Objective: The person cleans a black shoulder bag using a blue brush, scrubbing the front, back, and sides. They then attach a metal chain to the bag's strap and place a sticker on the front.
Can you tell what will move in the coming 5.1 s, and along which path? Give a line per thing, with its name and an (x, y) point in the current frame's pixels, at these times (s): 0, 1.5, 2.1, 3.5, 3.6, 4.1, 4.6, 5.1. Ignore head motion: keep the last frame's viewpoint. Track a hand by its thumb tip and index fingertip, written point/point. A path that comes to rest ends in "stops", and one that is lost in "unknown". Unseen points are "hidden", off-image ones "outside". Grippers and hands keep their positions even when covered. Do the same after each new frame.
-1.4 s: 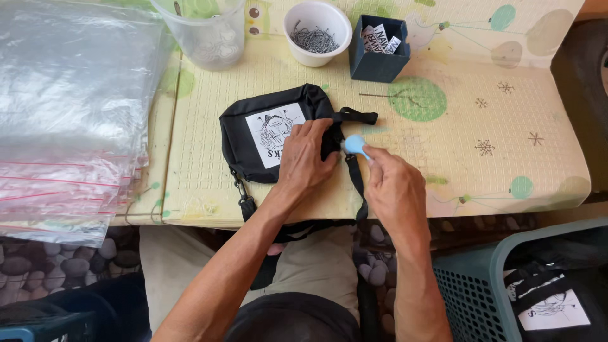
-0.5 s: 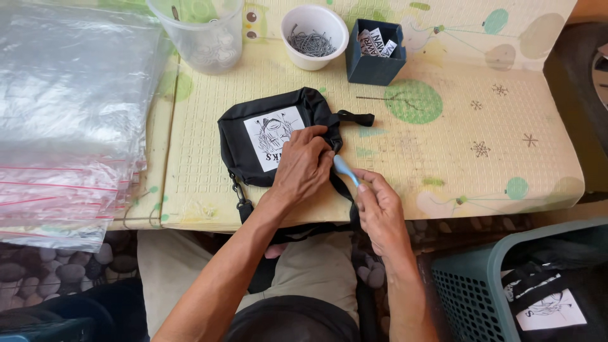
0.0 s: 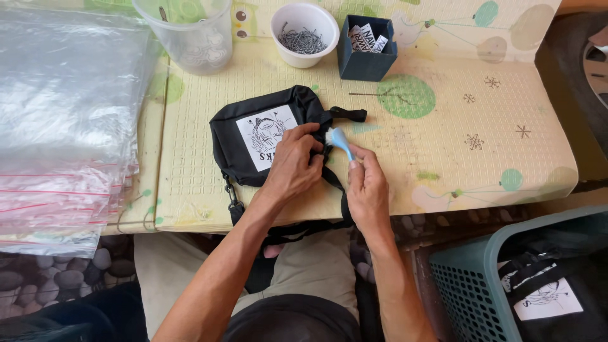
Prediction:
black shoulder bag: (270, 134) (267, 135) (267, 136) (261, 137) (261, 137) (259, 141) (255, 141) (251, 140)
light blue brush: (341, 143) (352, 143) (346, 142) (331, 151) (301, 163) (217, 175) (218, 192) (220, 188)
left hand: (319, 158)/(320, 151) (333, 164)/(321, 150) (340, 172)/(332, 138) (317, 185)/(289, 146) (274, 202)/(231, 174) (207, 208)/(200, 202) (203, 213)/(192, 201) (213, 215)/(203, 204)
right hand: (355, 165)/(348, 149) (364, 165)/(357, 147) (359, 159)/(350, 144) (347, 176)/(342, 154) (320, 191)/(312, 170) (237, 195)/(223, 179) (239, 209)/(225, 195) (242, 211)/(229, 190)

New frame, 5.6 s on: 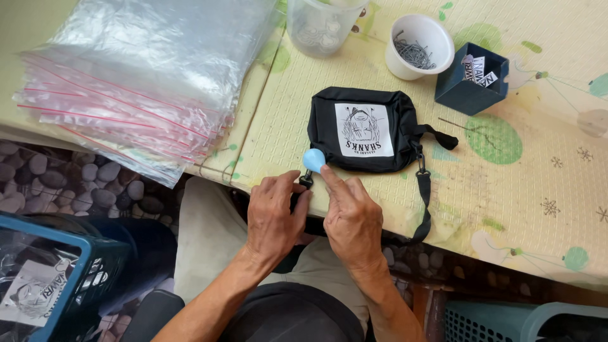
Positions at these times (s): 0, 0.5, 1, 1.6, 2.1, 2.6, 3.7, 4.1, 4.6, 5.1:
black shoulder bag: (363, 129) (369, 134) (374, 134) (374, 133) (374, 134) (374, 134) (381, 134) stops
light blue brush: (317, 162) (320, 154) (324, 168) (308, 173) (330, 192) (311, 182) (428, 173) (454, 164) (410, 172) (392, 176)
left hand: (309, 189)/(302, 173) (307, 185)/(302, 180) (303, 184)/(291, 169) (287, 174)/(281, 161) (294, 182)/(297, 171) (291, 171)/(298, 171) (301, 173)/(300, 165) (361, 189)/(351, 170) (369, 140)/(359, 148) (366, 134)/(354, 140)
right hand: (332, 186)/(321, 170) (335, 180)/(325, 161) (337, 189)/(333, 169) (319, 196)/(314, 173) (344, 217)/(339, 194) (325, 207)/(319, 187) (432, 200)/(429, 181) (463, 192)/(457, 174) (416, 196)/(411, 178) (399, 199)/(394, 186)

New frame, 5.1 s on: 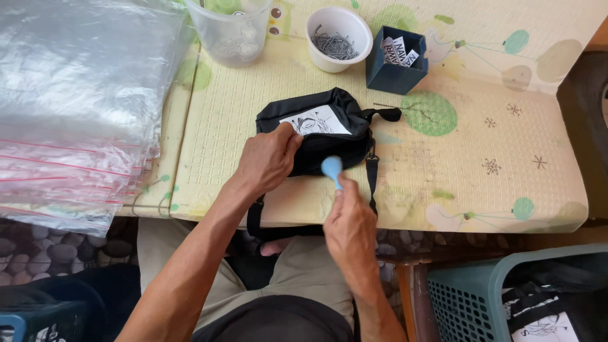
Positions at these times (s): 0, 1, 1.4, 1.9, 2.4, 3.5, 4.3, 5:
light blue brush: (333, 172) (354, 146) (330, 153) (328, 201) (381, 143) (355, 111) (377, 115) (382, 106)
left hand: (299, 136)/(290, 144) (292, 135)/(291, 147) (291, 136)/(291, 148) (303, 149)/(280, 165) (310, 176)/(302, 177) (311, 176)/(310, 173) (354, 130)/(340, 131) (358, 144)/(338, 127)
right hand: (345, 193)/(339, 181) (358, 169)/(361, 153) (342, 179)/(336, 160) (348, 224)/(336, 209) (370, 149)/(383, 150) (367, 127)/(359, 112) (374, 138)/(373, 141) (389, 120)/(386, 107)

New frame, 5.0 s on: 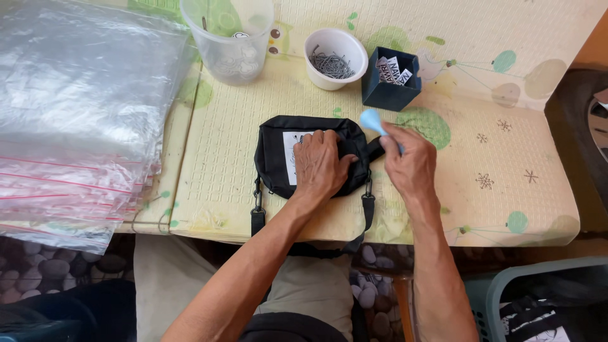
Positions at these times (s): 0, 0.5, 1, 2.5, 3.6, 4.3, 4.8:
black shoulder bag: (312, 156) (310, 156) (312, 157) (310, 156) (305, 141) (321, 136) (323, 158)
light blue brush: (376, 124) (379, 131) (357, 130) (388, 120) (360, 105) (408, 129) (402, 144)
left hand: (354, 160)/(335, 143) (355, 162)/(333, 140) (353, 161)/(327, 130) (292, 164)/(263, 135) (257, 113)/(253, 100) (247, 144)/(253, 150) (263, 176)/(268, 186)
right hand: (384, 138)/(380, 126) (389, 144)/(383, 133) (368, 139)/(363, 129) (395, 135)/(395, 123) (361, 129)/(366, 122) (392, 142)/(395, 143) (393, 164)/(406, 146)

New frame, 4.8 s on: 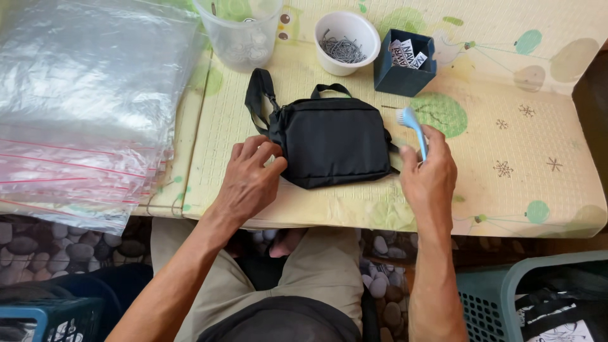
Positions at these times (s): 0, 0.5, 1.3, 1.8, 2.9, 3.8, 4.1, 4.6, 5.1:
light blue brush: (415, 127) (381, 145) (382, 133) (291, 141) (330, 139) (396, 144) (355, 164) (369, 168) (386, 170)
left hand: (273, 160)/(278, 171) (264, 162)/(265, 142) (252, 88)/(263, 51) (297, 168)/(273, 140) (297, 166)/(285, 136) (314, 191)/(285, 132) (316, 198)/(285, 131) stops
right hand: (405, 148)/(420, 129) (366, 166)/(386, 168) (383, 152)/(389, 159) (304, 158)/(296, 138) (347, 153)/(339, 153) (413, 170)/(408, 161) (371, 185)/(362, 185) (388, 191)/(385, 197) (406, 194)/(404, 200)

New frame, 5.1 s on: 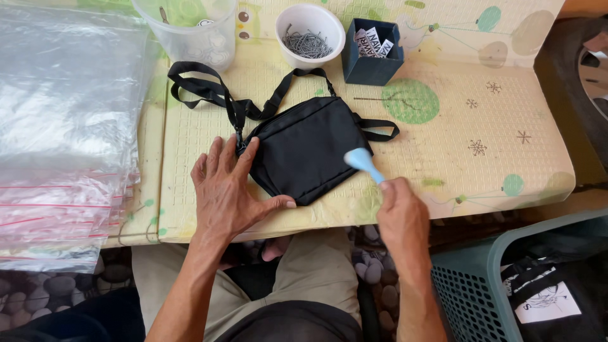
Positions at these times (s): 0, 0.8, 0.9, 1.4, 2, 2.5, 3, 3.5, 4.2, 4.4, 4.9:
black shoulder bag: (308, 149) (305, 148) (304, 149) (305, 148) (307, 148) (308, 149) (303, 151) (309, 151) (308, 150) (299, 151) (270, 153)
light blue brush: (365, 164) (294, 204) (298, 215) (302, 221) (396, 162) (388, 156) (324, 193) (272, 203) (295, 204) (332, 209) (356, 181)
left hand: (294, 204)/(256, 140) (246, 163)/(248, 137) (247, 160)/(250, 137) (242, 159)/(251, 139) (262, 164)/(251, 139) (264, 166)/(256, 138) (269, 187)/(274, 189) (268, 173)/(261, 173) (271, 176)/(276, 181) (253, 175)/(257, 184) (351, 143)/(319, 145)
right hand: (387, 186)/(386, 192) (319, 223)/(307, 201) (326, 233)/(310, 210) (326, 244)/(314, 222) (407, 187)/(407, 176) (405, 182)/(398, 177) (346, 220)/(342, 222) (291, 219)/(289, 220) (317, 224)/(316, 221) (356, 225)/(353, 227) (369, 208)/(368, 186)

